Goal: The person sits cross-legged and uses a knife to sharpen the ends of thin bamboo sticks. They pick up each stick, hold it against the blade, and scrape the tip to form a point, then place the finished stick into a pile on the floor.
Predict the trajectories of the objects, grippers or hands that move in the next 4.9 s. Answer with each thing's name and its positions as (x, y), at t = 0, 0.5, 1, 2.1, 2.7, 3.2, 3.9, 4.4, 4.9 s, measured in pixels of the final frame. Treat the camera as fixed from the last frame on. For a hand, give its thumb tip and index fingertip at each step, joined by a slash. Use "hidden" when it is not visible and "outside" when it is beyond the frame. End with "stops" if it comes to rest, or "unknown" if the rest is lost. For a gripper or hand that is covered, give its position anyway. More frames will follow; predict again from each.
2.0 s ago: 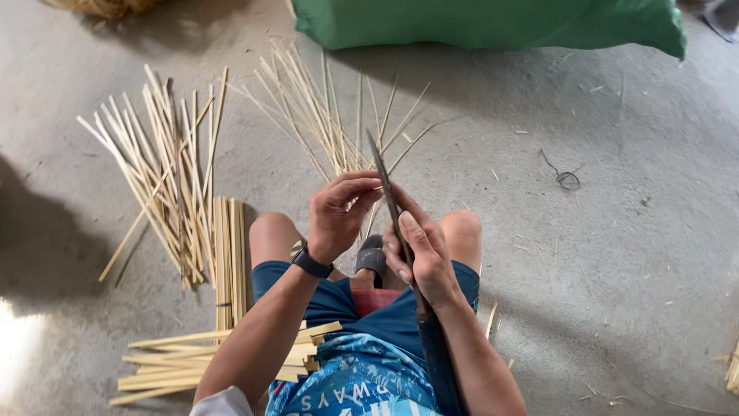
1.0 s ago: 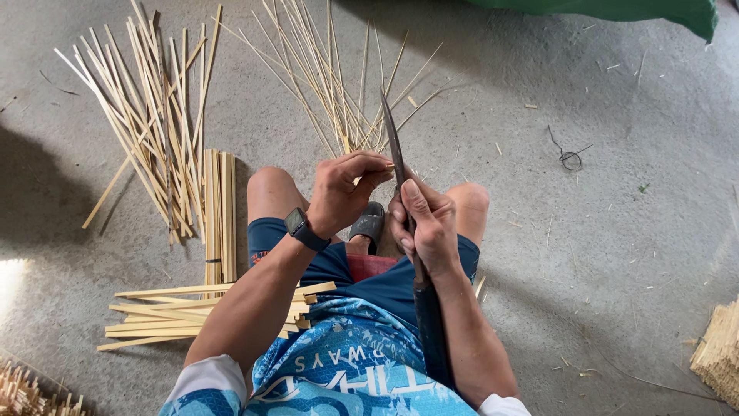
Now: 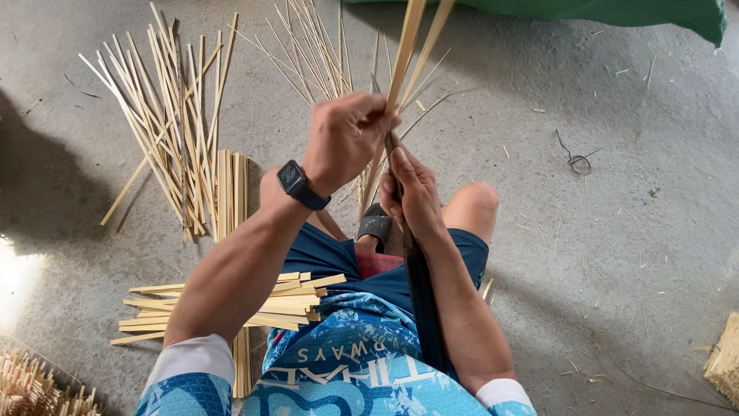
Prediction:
long knife with black handle: (408, 231) (396, 237) (402, 247) (408, 260) (401, 232) (400, 245) (405, 249) (403, 249) (410, 251)
flat bamboo strip: (390, 104) (355, 109) (242, 109) hidden hidden hidden hidden hidden hidden
flat bamboo strip: hidden hidden hidden (220, 259) (360, 160) (363, 169) (368, 174) (368, 177) (371, 188)
left hand: (402, 109)/(399, 106) (367, 132)/(367, 122) (217, 77)/(214, 56) (283, 251)/(289, 244) (358, 165)/(362, 150) (365, 175)/(361, 166) (371, 181)/(369, 171) (370, 181)/(366, 175) (369, 190)/(368, 184)
right hand: (402, 160)/(386, 158) (379, 171)/(369, 155) (376, 182)/(378, 209) (388, 198)/(374, 197) (395, 183)/(370, 156) (387, 196)/(371, 165) (394, 201)/(377, 173) (393, 197)/(373, 177) (406, 193)/(391, 211)

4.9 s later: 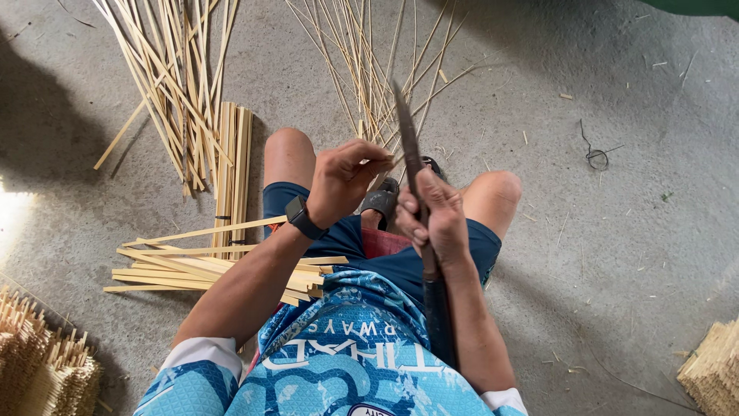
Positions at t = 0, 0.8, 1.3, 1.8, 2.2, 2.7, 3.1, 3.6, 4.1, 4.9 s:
long knife with black handle: (426, 237) (428, 237) (423, 216) (407, 238) (402, 252) (409, 245) (426, 234) (422, 231) (422, 214) (435, 204)
flat bamboo strip: (389, 162) (391, 142) (421, 98) (399, 43) (365, 66) (375, 78) (252, 67) (149, 74) hidden hidden
flat bamboo strip: hidden hidden hidden hidden hidden hidden hidden hidden (209, 170) (380, 111)
left hand: (387, 163)/(386, 157) (387, 146)/(388, 138) (419, 93)/(422, 83) (402, 41)/(389, 61) outside (378, 81)/(374, 79) (263, 67)/(255, 53) (218, 113)/(180, 99) (305, 159)/(326, 150) (391, 121)/(397, 106)
right hand: (430, 173)/(410, 191) (423, 167)/(399, 135) (428, 149)/(396, 158) (385, 152)/(374, 167) (372, 166)/(369, 186) (382, 161)/(379, 185) (392, 145)/(393, 162) (394, 159)/(397, 180) (402, 147)/(387, 152) (435, 142)/(400, 116)

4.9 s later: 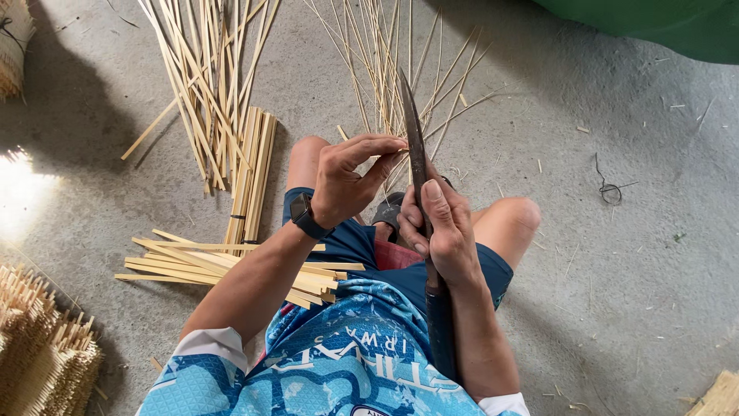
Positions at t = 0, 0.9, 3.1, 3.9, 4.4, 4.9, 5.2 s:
long knife with black handle: (428, 237) (425, 246) (438, 258) (512, 237) (524, 220) (521, 253) (443, 276)
flat bamboo strip: (387, 148) (379, 170) hidden (300, 179) (337, 260) (353, 203) (367, 154)
left hand: (396, 157)/(402, 145) (393, 173)/(396, 164) (265, 42)/(263, 53) (150, 98)/(151, 121) (71, 40)/(78, 76) unknown
right hand: (431, 183)/(403, 155) (425, 184)/(408, 213) (441, 166)/(408, 177) (562, 175)/(542, 178) (579, 166)/(551, 177) (564, 178)/(516, 168) (470, 226)/(432, 169)

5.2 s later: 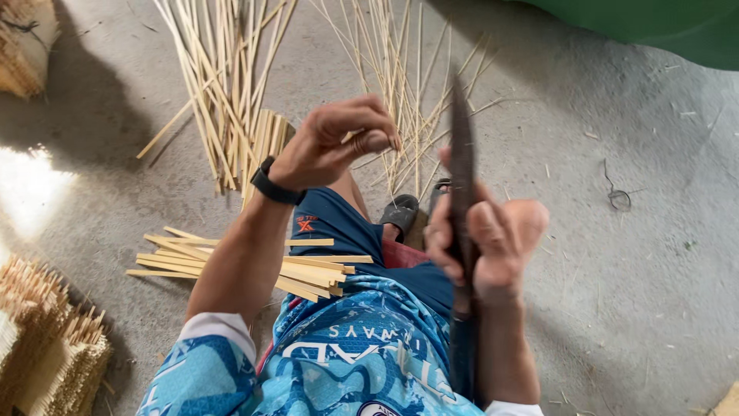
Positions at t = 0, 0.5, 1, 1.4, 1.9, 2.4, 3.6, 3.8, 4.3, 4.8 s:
long knife with black handle: (462, 260) (430, 248) (428, 253) (423, 252) (419, 253) (425, 259) (440, 222) (410, 222) (435, 216) (514, 234)
flat bamboo strip: (387, 141) (380, 158) (384, 164) (383, 170) (340, 141) (352, 182) (328, 101) (365, 118) (278, 103) (253, 131)
thin curled bamboo shaving: hidden hidden hidden hidden hidden hidden (406, 71) (446, 132) (437, 143) (480, 158)
left hand: (381, 144)/(397, 141) (392, 169)/(400, 163) (393, 174)/(402, 164) (391, 182)/(401, 169) (385, 191)/(396, 185) (389, 205)/(384, 202) (337, 133)/(332, 129) (341, 148)/(337, 147) (279, 112)/(281, 108) (242, 110)/(240, 104)
right hand: (490, 209)/(450, 156) (439, 210)/(397, 185) (437, 218)/(398, 183) (432, 223)/(397, 183) (430, 225)/(392, 236) (445, 219)/(404, 243) (465, 160)/(398, 134) (419, 149)/(375, 139) (460, 149)/(410, 140) (568, 172)/(515, 157)

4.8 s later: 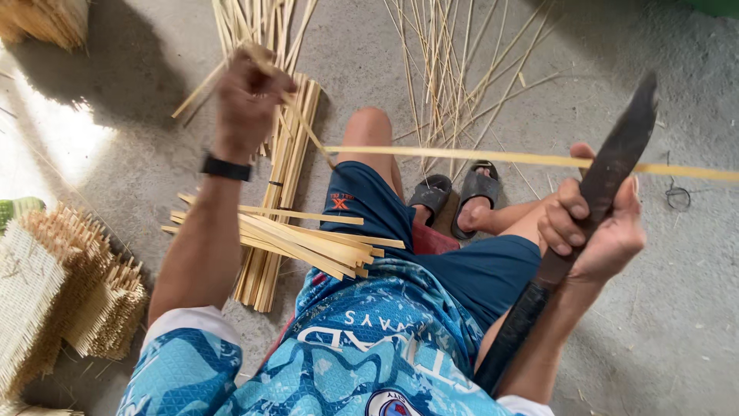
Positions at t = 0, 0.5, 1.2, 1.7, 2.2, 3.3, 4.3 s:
long knife with black handle: (572, 243) (695, 361) (588, 267) (506, 243) (464, 235) (452, 244) (445, 243)
flat bamboo strip: (289, 102) (242, 92) (298, 82) (354, 98) (348, 104) (384, 150) (384, 150)
thin curled bamboo shaving: (554, 161) (658, 147) (517, 175) stops
left hand: (279, 78)/(276, 71) (243, 78)/(243, 77) (318, 131)/(317, 124) (354, 136)/(365, 129) (354, 160)/(376, 145) (411, 177)/(424, 167) (410, 184)/(423, 177)
right hand: (654, 179)/(587, 155) outside/(734, 244) (659, 200)/(599, 181) (539, 173)/(498, 152) (477, 175)/(444, 147) (468, 214)/(417, 188) (461, 221)/(416, 208)

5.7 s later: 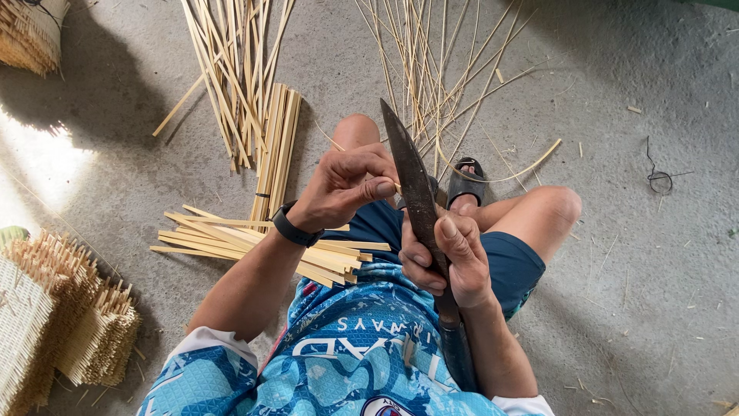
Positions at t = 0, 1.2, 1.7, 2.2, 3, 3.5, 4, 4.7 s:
long knife with black handle: (431, 254) (424, 247) (511, 238) (540, 252) (476, 250) (451, 258) (442, 238) (444, 237)
flat bamboo strip: (364, 164) (361, 162) (220, 93) (135, 19) hidden hidden hidden hidden
flat bamboo strip: hidden hidden hidden hidden (298, 235) (252, 204) (387, 138) (393, 147)
left hand: (383, 189)/(397, 187) (387, 203)/(391, 193) (61, 64)/(170, 100) (67, 25)/(70, 18) (348, 227)/(358, 216) (336, 198)/(343, 191) (407, 161)/(420, 150) (416, 170)/(421, 155)
right hand: (452, 222)/(403, 211) (446, 217)/(414, 243) (558, 175)/(520, 202) (594, 186)/(547, 171) (486, 179)/(455, 174) (449, 191)/(422, 178) (446, 196)/(424, 151) (445, 194)/(428, 155)

